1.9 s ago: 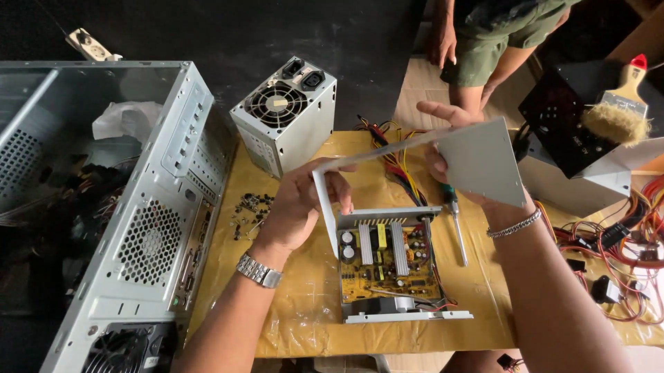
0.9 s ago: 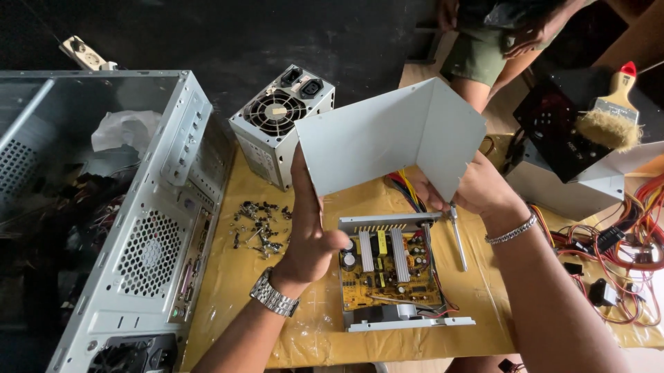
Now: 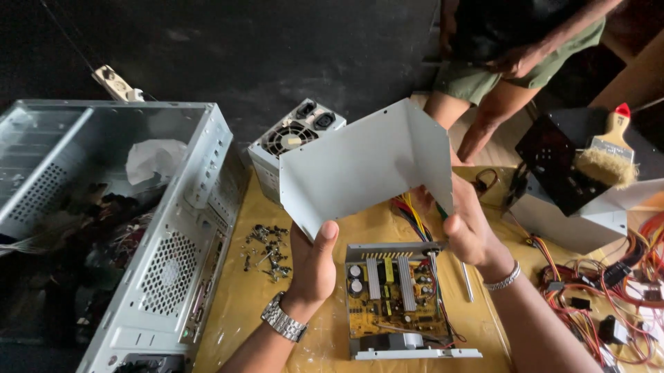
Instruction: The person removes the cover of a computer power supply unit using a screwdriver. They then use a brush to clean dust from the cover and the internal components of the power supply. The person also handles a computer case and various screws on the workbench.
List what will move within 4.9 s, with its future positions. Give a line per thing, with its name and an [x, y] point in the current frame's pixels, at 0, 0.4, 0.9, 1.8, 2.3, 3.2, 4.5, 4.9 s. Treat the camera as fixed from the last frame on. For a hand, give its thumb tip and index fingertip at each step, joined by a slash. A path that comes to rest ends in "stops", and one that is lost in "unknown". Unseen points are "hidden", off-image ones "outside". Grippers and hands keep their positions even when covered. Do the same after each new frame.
gray metal power supply cover: [358, 166] [371, 173] [367, 171] [371, 199] [364, 176] [410, 155] [381, 173] [407, 186]
wooden paintbrush with red tip: [612, 147] [612, 147] [612, 147] [626, 176] [411, 222] [419, 224] [421, 284] [424, 255]
left hand: [335, 222]/[332, 222] [336, 234]/[338, 197] [361, 248]/[332, 176] [359, 276]/[330, 184] [382, 281]/[344, 198] [376, 207]/[359, 147] [325, 247]/[359, 242] [350, 261]/[344, 194]
right hand: [445, 219]/[427, 217] [453, 186]/[421, 217] [475, 202]/[432, 176] [535, 195]/[578, 167] [360, 218]/[367, 204] [377, 223]/[390, 208] [362, 267]/[363, 246] [367, 253]/[373, 227]

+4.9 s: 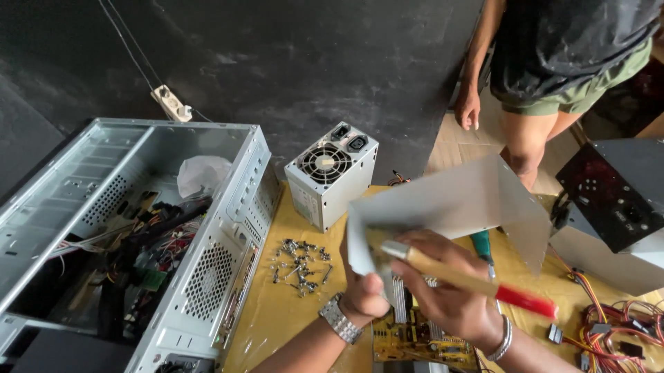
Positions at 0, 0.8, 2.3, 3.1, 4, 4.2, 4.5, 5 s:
gray metal power supply cover: [436, 205] [463, 208] [382, 182] [417, 189] [402, 185] [417, 191] [445, 196] [444, 195]
wooden paintbrush with red tip: [451, 275] [483, 267] [430, 276] [503, 223] [496, 201] [531, 192] [448, 270] [447, 272]
left hand: [376, 276]/[373, 210] [431, 289]/[406, 235] [372, 238]/[340, 182] [410, 247]/[380, 188] [386, 243]/[389, 178] [389, 248]/[393, 171] [403, 249]/[408, 170] [398, 247]/[405, 167]
right hand: [393, 269]/[400, 244] [435, 235]/[445, 230] [402, 251]/[403, 242] [471, 191]/[484, 178] [446, 208]/[429, 206] [472, 184]/[467, 176] [437, 243]/[409, 236] [413, 268]/[406, 246]

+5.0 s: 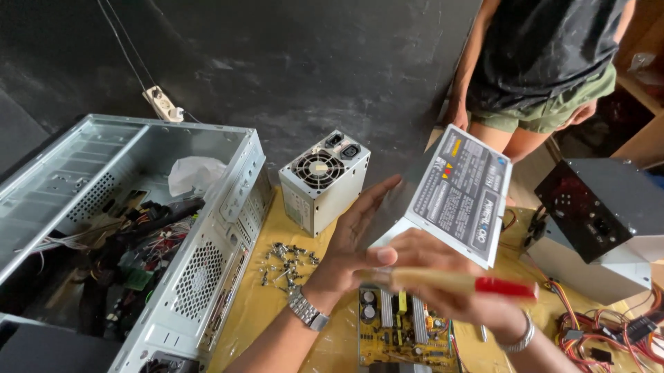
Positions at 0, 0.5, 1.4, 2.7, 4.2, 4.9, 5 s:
gray metal power supply cover: [436, 207] [415, 202] [414, 199] [410, 208] [398, 257] [401, 261] [403, 265]
wooden paintbrush with red tip: [436, 281] [487, 224] [440, 283] [445, 240] [481, 260] [469, 282] [468, 283]
left hand: [392, 254]/[398, 180] [373, 254]/[385, 175] [387, 250]/[419, 221] [376, 242]/[394, 203] [370, 273]/[385, 230] [374, 251]/[415, 246] [382, 305]/[380, 234]
right hand: [404, 276]/[398, 255] [410, 275]/[394, 260] [396, 278]/[381, 271] [409, 253]/[423, 271] [432, 247]/[429, 251] [431, 268]/[433, 235] [439, 261]/[447, 229]

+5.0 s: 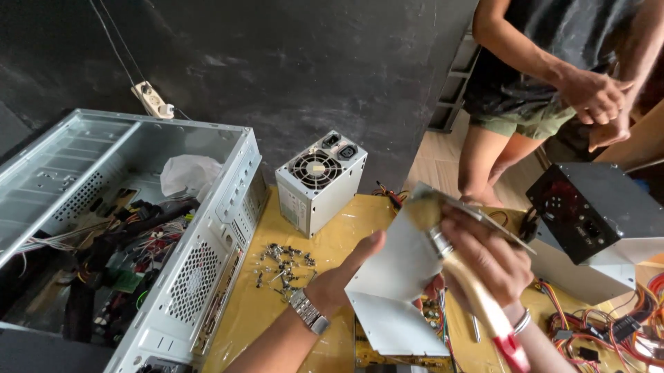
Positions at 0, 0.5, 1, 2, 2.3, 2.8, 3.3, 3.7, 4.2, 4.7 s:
gray metal power supply cover: [399, 264] [400, 254] [382, 230] [419, 212] [441, 227] [422, 240] [407, 245] [406, 242] [394, 233] [370, 229]
wooden paintbrush with red tip: [467, 282] [445, 291] [473, 249] [495, 213] [503, 217] [517, 222] [475, 250] [428, 280] [424, 317] [435, 287]
left hand: [378, 305]/[377, 234] [369, 219]/[429, 246] [343, 255]/[386, 244] [405, 300]/[358, 165] [434, 326]/[373, 175] [385, 296]/[423, 220] [362, 281]/[412, 246] [334, 260]/[406, 221] [314, 247]/[394, 237] [300, 239]/[372, 209]
right hand: [439, 260]/[446, 229] [414, 270]/[419, 240] [425, 227]/[433, 217] [446, 215]/[437, 219] [453, 210]/[443, 215] [465, 201]/[496, 235] [441, 216]/[448, 206] [413, 243]/[415, 231] [397, 295]/[389, 266] [402, 250]/[416, 230]

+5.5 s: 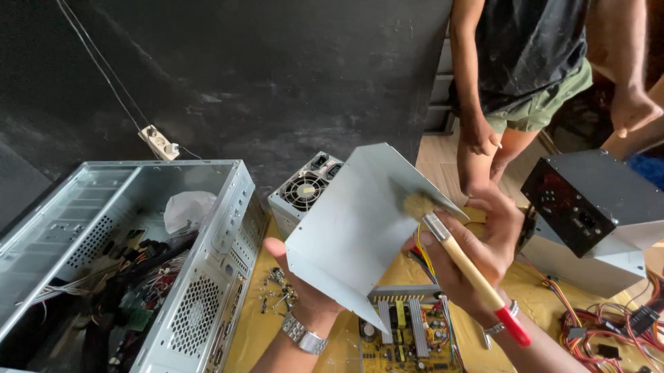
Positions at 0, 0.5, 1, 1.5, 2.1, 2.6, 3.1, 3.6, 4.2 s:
gray metal power supply cover: [353, 228] [404, 222] [380, 202] [406, 231] [386, 217] [397, 225] [382, 217] [389, 215] [390, 223]
wooden paintbrush with red tip: [463, 264] [496, 252] [478, 237] [419, 293] [409, 268] [416, 282] [419, 306] [415, 302] [411, 275]
left hand: [267, 240]/[347, 208] [327, 217]/[398, 205] [352, 259]/[366, 247] [344, 259]/[375, 214] [330, 245]/[363, 224] [338, 250]/[374, 218] [319, 249]/[356, 236] [330, 241]/[360, 241] [324, 239]/[366, 222]
right hand: [427, 227]/[437, 211] [473, 209]/[482, 200] [444, 211]/[449, 191] [375, 284]/[370, 259] [380, 261]/[375, 248] [378, 268]/[376, 253] [378, 298]/[363, 275] [376, 287]/[369, 260] [379, 264]/[377, 245]

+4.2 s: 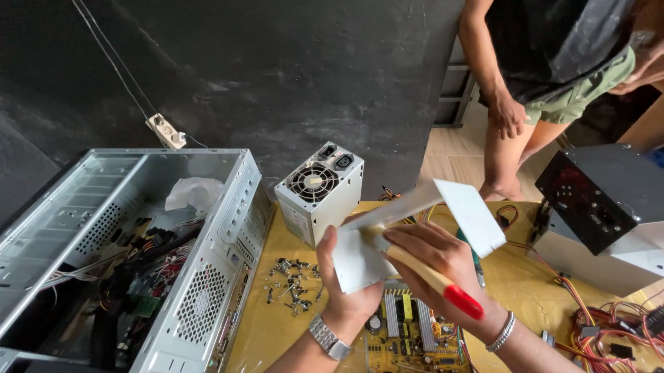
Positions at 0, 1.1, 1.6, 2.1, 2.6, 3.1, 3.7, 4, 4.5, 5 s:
gray metal power supply cover: [399, 216] [381, 211] [392, 198] [375, 200] [362, 203] [382, 209] [399, 210] [405, 212] [414, 225] [403, 240]
wooden paintbrush with red tip: [420, 269] [427, 246] [481, 229] [455, 222] [482, 225] [457, 244] [434, 279] [432, 291] [454, 270] [478, 257]
left hand: [332, 231]/[374, 214] [314, 229]/[358, 202] [325, 210]/[373, 196] [367, 273]/[389, 219] [359, 259]/[365, 211] [386, 274]/[388, 224] [411, 296]/[408, 238] [416, 307]/[413, 238] [429, 318]/[424, 233] [438, 344]/[398, 209]
right hand: [387, 257]/[385, 238] [399, 251]/[393, 240] [437, 221]/[434, 225] [425, 226]/[419, 213] [435, 209]/[441, 219] [415, 225]/[416, 211] [408, 269]/[395, 243] [409, 297]/[393, 252] [423, 244]/[422, 225] [436, 217]/[436, 206]

